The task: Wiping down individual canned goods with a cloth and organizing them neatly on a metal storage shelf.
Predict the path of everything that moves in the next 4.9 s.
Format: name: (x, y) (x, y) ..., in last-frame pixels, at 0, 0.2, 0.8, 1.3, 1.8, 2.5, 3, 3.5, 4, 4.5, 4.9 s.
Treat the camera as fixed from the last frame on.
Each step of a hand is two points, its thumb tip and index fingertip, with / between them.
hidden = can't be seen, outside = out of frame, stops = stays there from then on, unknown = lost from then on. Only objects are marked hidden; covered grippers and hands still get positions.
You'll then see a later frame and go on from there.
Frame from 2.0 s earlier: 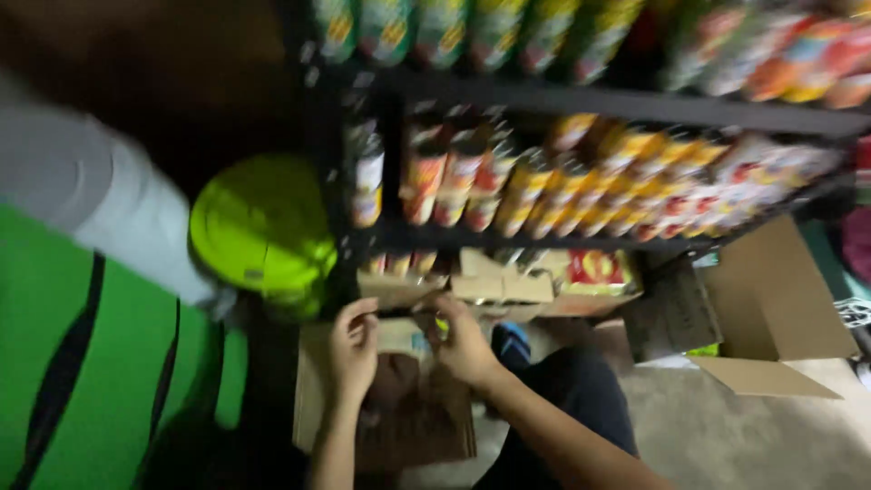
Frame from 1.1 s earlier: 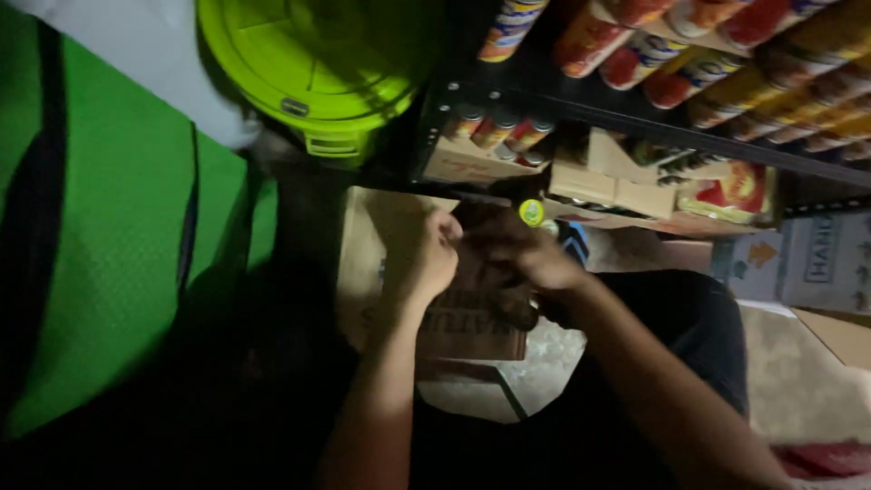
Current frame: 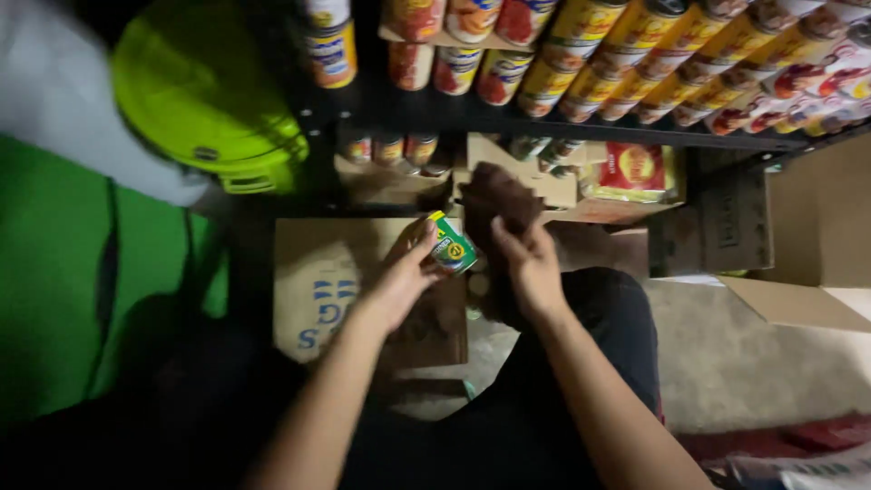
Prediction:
brown cloth: (495, 218) (403, 281) (401, 280) (402, 258) (430, 225) (389, 295) (431, 287) (441, 275) (449, 260) (459, 273) (403, 305)
green and yellow Mega sardines can: (450, 242) (400, 229) (397, 233) (403, 247) (408, 260) (396, 236) (386, 242) (394, 261) (388, 257) (357, 232) (402, 248)
left hand: (437, 225)/(434, 223) (381, 249)/(399, 234) (382, 212)/(411, 213) (382, 238)/(413, 230) (392, 232)/(420, 227) (371, 222)/(406, 236) (357, 215)/(412, 221) (435, 261)/(425, 222) (424, 251)/(415, 219) (396, 231)/(376, 201) (371, 216)/(386, 217)
right hand: (495, 226)/(500, 212) (425, 326)/(395, 282) (412, 317)/(407, 328) (419, 293)/(396, 270) (440, 275)/(426, 269) (397, 341)/(375, 294) (440, 327)/(434, 311) (443, 301)/(446, 299) (451, 296)/(447, 288) (472, 283)/(476, 246) (397, 336)/(405, 336)

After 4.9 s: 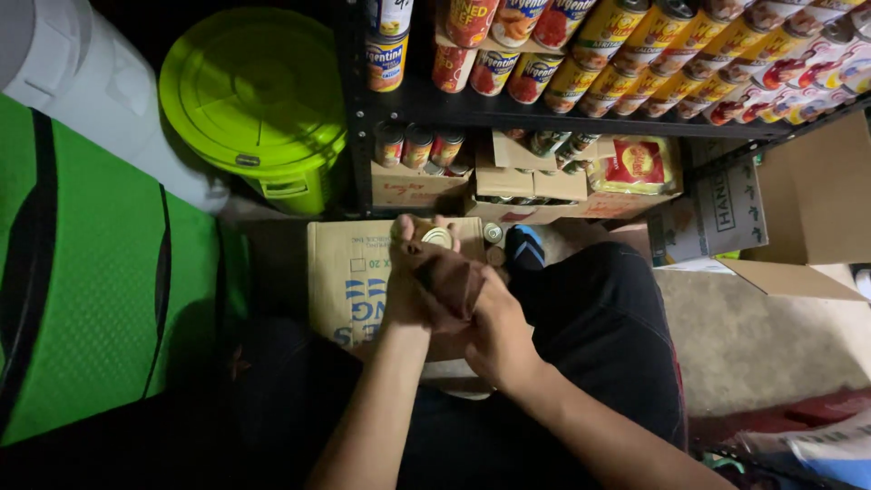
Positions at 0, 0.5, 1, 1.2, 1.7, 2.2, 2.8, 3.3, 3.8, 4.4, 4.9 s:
green and yellow Mega sardines can: (431, 241) (406, 229) (407, 220) (406, 217) (396, 242) (468, 240) outside outside outside stops
left hand: (404, 213)/(413, 217) (393, 217)/(391, 220) (409, 206)/(377, 195) (408, 210)/(389, 185) (371, 222)/(409, 192) (429, 233)/(447, 222) outside outside outside outside (571, 21)/outside
right hand: (443, 309)/(454, 305) (458, 316)/(451, 306) (460, 294)/(472, 297) (456, 294)/(463, 287) (460, 286)/(462, 268) (463, 281)/(467, 240) outside outside outside outside outside

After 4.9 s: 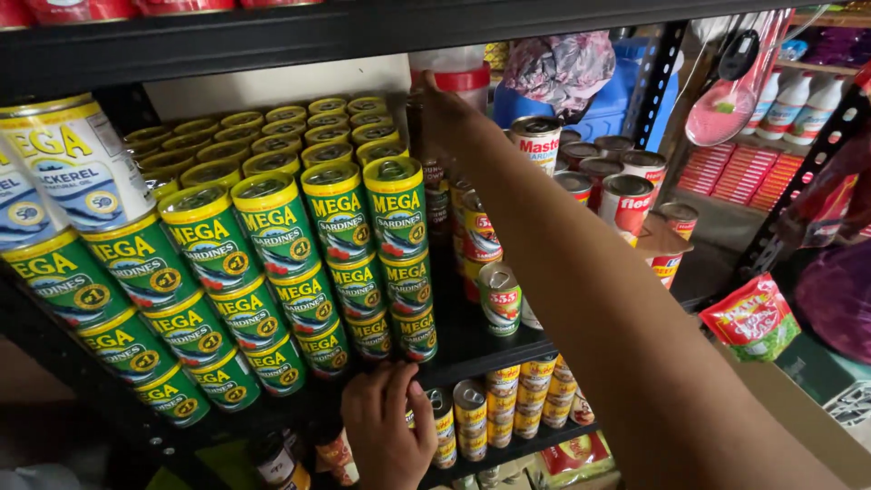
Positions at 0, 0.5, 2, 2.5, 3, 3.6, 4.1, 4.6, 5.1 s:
dark Young's Town can: (421, 122) (412, 110) (422, 101) (421, 104) (440, 87) hidden hidden hidden hidden
left hand: (417, 389)/(411, 362) (425, 386)/(417, 360) (421, 378)/(416, 354) (423, 380)/(418, 355) (433, 376)/(429, 350) outside/(412, 481) outside outside outside
right hand: (464, 163)/(432, 125) (410, 70)/(401, 105) (426, 133)/(408, 109) (419, 97)/(402, 104) (443, 104)/(471, 25) (575, 476)/(573, 435) outside outside outside

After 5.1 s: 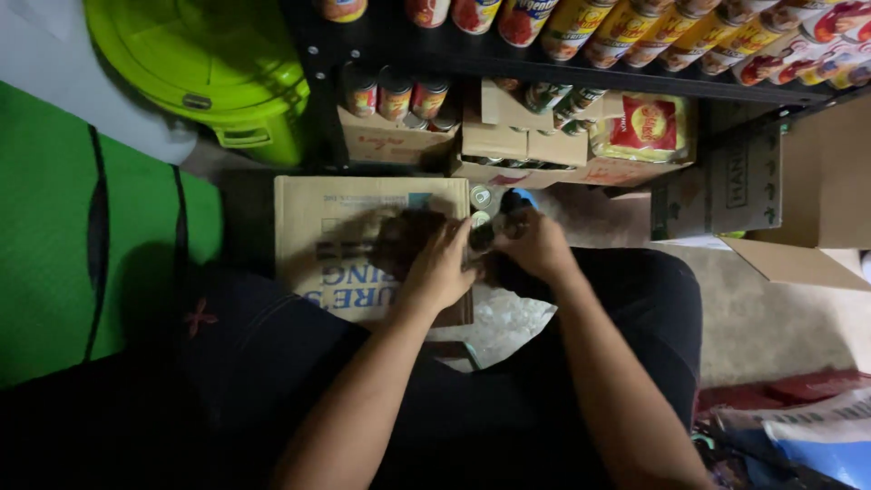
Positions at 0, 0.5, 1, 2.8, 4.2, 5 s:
brown cloth: (412, 234) (417, 239) (433, 189) (392, 232) (421, 240) (405, 255)
green Young's Town sardines can: (487, 235) (367, 211) (366, 194) (404, 204) (328, 188) (373, 191)
left hand: (470, 269)/(471, 217) (360, 186)/(372, 196) (328, 168)/(367, 160) (366, 177)/(398, 179) (262, 157)/(326, 136) (334, 155)/(376, 160)
right hand: (498, 236)/(509, 224) (426, 239)/(438, 204) (437, 199)/(441, 184) (398, 217)/(369, 131) (435, 230)/(434, 217) (469, 274)/(466, 232)

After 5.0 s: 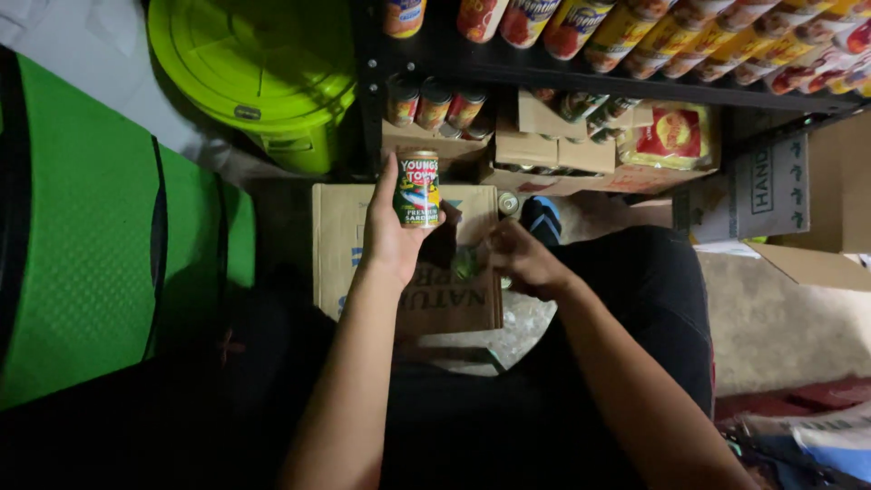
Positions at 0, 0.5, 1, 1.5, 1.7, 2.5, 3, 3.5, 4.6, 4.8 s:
green Young's Town sardines can: (418, 188) (448, 207) (467, 216) (466, 211) (470, 210) (423, 291) (421, 285) (419, 279) (554, 288) (576, 294)
green Young's Town sardines can: (471, 261) (535, 143) (506, 139) (495, 126) (506, 128) (428, 201) hidden hidden (624, 230) (678, 225)
left hand: (390, 154)/(418, 162) (434, 162)/(454, 171) (458, 162)/(479, 174) (448, 161)/(476, 162) (454, 165)/(474, 160) (426, 234)/(396, 246) (418, 277)/(384, 248) (412, 257)/(391, 258) (578, 241)/(574, 251) (604, 243)/(599, 239)
right hand: (493, 271)/(490, 234) (555, 149)/(544, 87) (490, 135)/(500, 98) (497, 134)/(508, 111) (487, 142)/(510, 108) (498, 193)/(497, 201) (430, 231)/(438, 227) (424, 212)/(421, 204) (606, 210)/(614, 180) (666, 245)/(685, 155)

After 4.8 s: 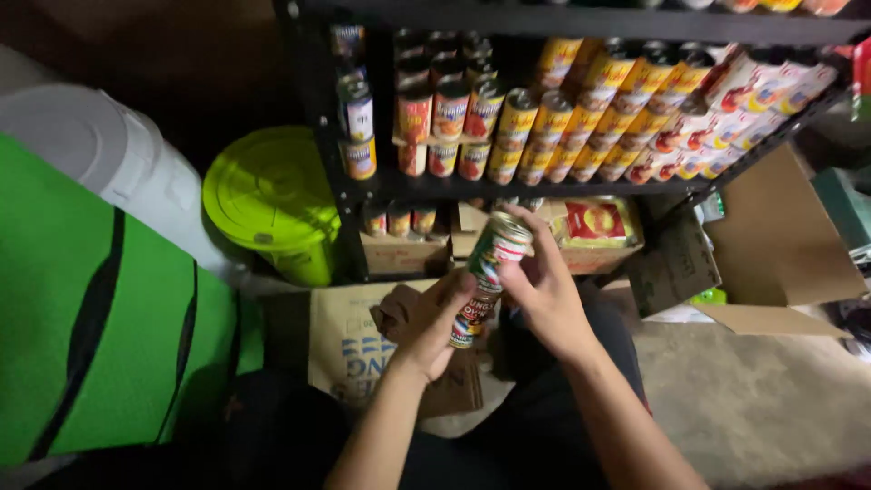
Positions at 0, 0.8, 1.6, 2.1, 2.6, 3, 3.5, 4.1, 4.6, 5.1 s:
brown cloth: (399, 313) hidden hidden hidden (413, 301) (401, 311) (409, 302) (433, 318) (452, 330) (419, 259)
green Young's Town sardines can: (471, 317) (597, 75) (577, 27) (582, 4) hidden hidden hidden hidden hidden hidden
green Young's Town sardines can: (499, 250) outside outside outside hidden hidden hidden hidden hidden hidden
green Young's Town sardines can: (463, 293) (463, 293) (463, 293) (463, 293) (463, 293) (461, 296) (474, 307) (363, 252) (289, 260) (299, 253)
left hand: (471, 273)/(487, 278) (607, 36)/(581, 22) (569, 94)/(576, 21) (498, 150)/(500, 106) (415, 306)/(403, 290) (441, 319)/(434, 302) (442, 312)/(437, 297) (436, 294)/(419, 283) (388, 270)/(394, 279) (398, 252)/(388, 263)
right hand: (492, 263)/(506, 211) (604, 40)/(627, 30) (571, 39)/(598, 23) (588, 127)/(592, 112) (508, 342)/(516, 333) (485, 339)/(491, 329) (505, 321)/(518, 329) (446, 265)/(423, 300) (443, 334)/(459, 326) (420, 254)/(442, 230)

